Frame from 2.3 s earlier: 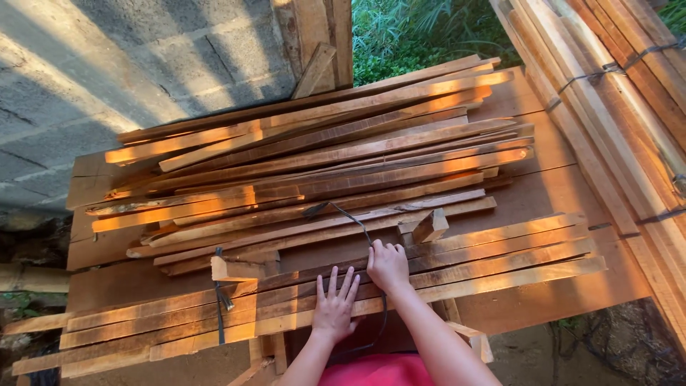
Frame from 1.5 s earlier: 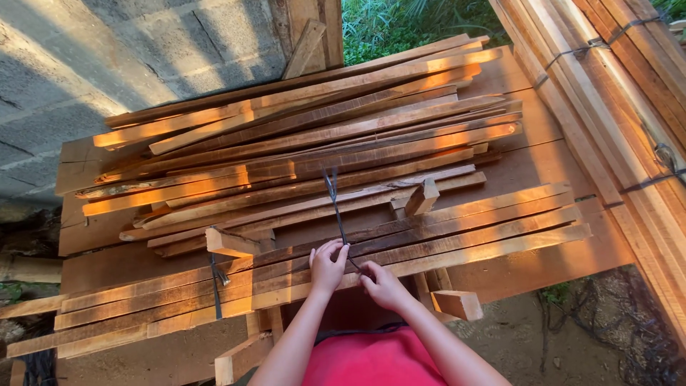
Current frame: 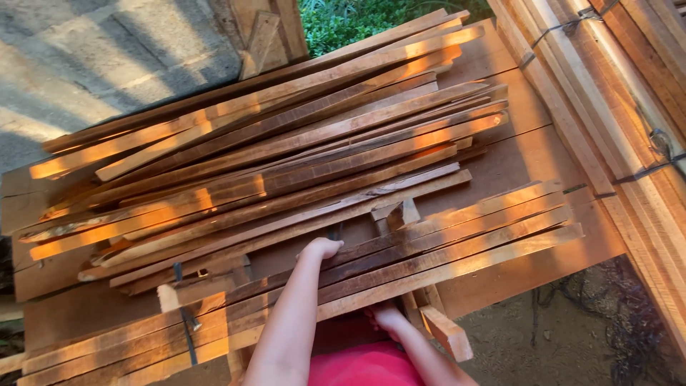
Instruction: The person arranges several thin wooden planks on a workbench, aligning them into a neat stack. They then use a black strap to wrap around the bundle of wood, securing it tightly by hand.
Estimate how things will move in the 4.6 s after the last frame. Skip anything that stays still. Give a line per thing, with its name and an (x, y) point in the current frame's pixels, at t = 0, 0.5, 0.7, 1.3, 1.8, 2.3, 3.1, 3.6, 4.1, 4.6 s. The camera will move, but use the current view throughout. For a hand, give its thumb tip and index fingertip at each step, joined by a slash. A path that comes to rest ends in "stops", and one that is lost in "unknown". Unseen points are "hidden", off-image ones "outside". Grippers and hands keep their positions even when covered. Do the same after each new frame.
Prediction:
black strap: (336, 235) (352, 227) (354, 217) (358, 248) (352, 243) (364, 266) (345, 238) (350, 232) (343, 231) (349, 233)
left hand: (343, 242)/(327, 249) (354, 236)/(357, 246) (355, 230)/(356, 237) (354, 253)/(356, 241) (354, 247)/(352, 244) (350, 249)/(350, 248) (351, 245)/(350, 251) (345, 239)/(346, 243) (329, 219)/(329, 221) (352, 228)/(350, 232)
right hand: (368, 302)/(366, 312) (368, 300)/(362, 305) (369, 308)/(365, 318) (372, 295)/(366, 313) (369, 304)/(371, 324) (349, 216)/(346, 226) (363, 239)/(355, 234) (360, 239)/(359, 234) (352, 246)/(351, 241) (348, 242)/(347, 242)

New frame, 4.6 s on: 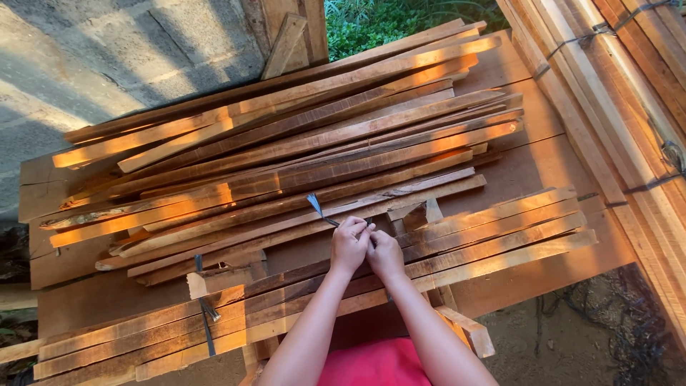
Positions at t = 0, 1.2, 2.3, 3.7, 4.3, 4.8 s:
left hand: (373, 225)/(371, 229) (365, 238)/(365, 236) (363, 229)/(367, 238) stops
right hand: (367, 239)/(366, 240) (371, 244)/(365, 232) (367, 240)/(365, 242) (368, 264)/(368, 263) (372, 217)/(365, 233) (366, 259)/(365, 266)

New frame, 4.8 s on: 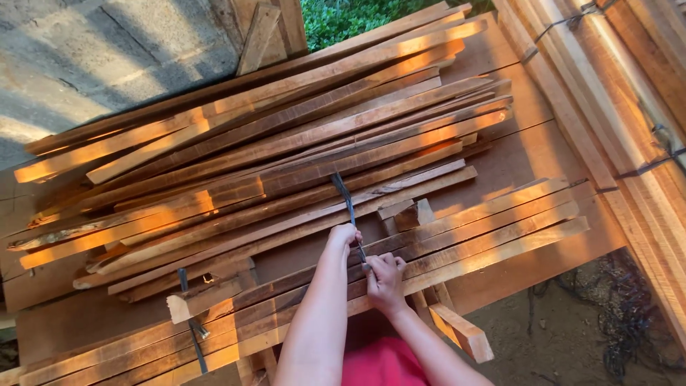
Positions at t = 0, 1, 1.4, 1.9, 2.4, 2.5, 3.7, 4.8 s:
left hand: (353, 229)/(358, 232) (355, 233)/(360, 234) (360, 236)/(363, 234) (357, 229)/(360, 229) (351, 226)/(354, 230) (347, 228)/(350, 233) (349, 248)/(350, 243) (361, 243)/(361, 242)
right hand: (363, 263)/(362, 270) (367, 266)/(366, 276) (369, 237)/(365, 253) (365, 265)/(359, 263) (370, 237)/(360, 229) (366, 240)/(360, 231) (363, 241)/(362, 247) (367, 247)/(370, 251)

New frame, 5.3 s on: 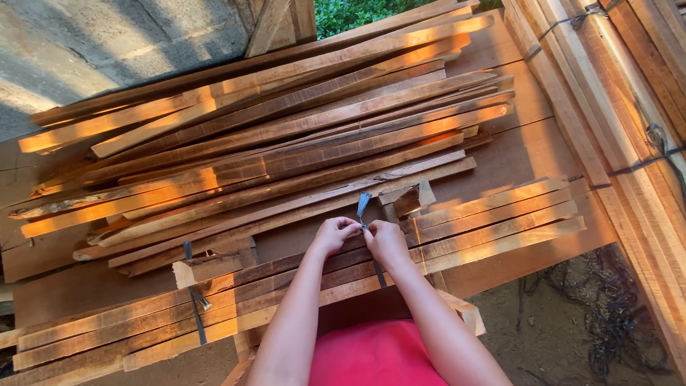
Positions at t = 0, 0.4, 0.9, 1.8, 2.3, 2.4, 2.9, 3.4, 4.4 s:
left hand: (358, 228)/(357, 227) (360, 233)/(357, 224) (361, 219)/(360, 224) (359, 213)/(363, 220) (358, 210)/(361, 215) (357, 210)/(361, 216) (359, 211)/(362, 219) (355, 210)/(362, 217) (352, 207)/(359, 212)
right hand: (366, 232)/(368, 232) (368, 229)/(367, 231) (367, 227)/(366, 229) (368, 251)/(374, 258) (361, 250)/(365, 250) (365, 249)/(367, 249) (373, 237)/(368, 238) (369, 234)/(365, 233) (366, 249)/(364, 249)

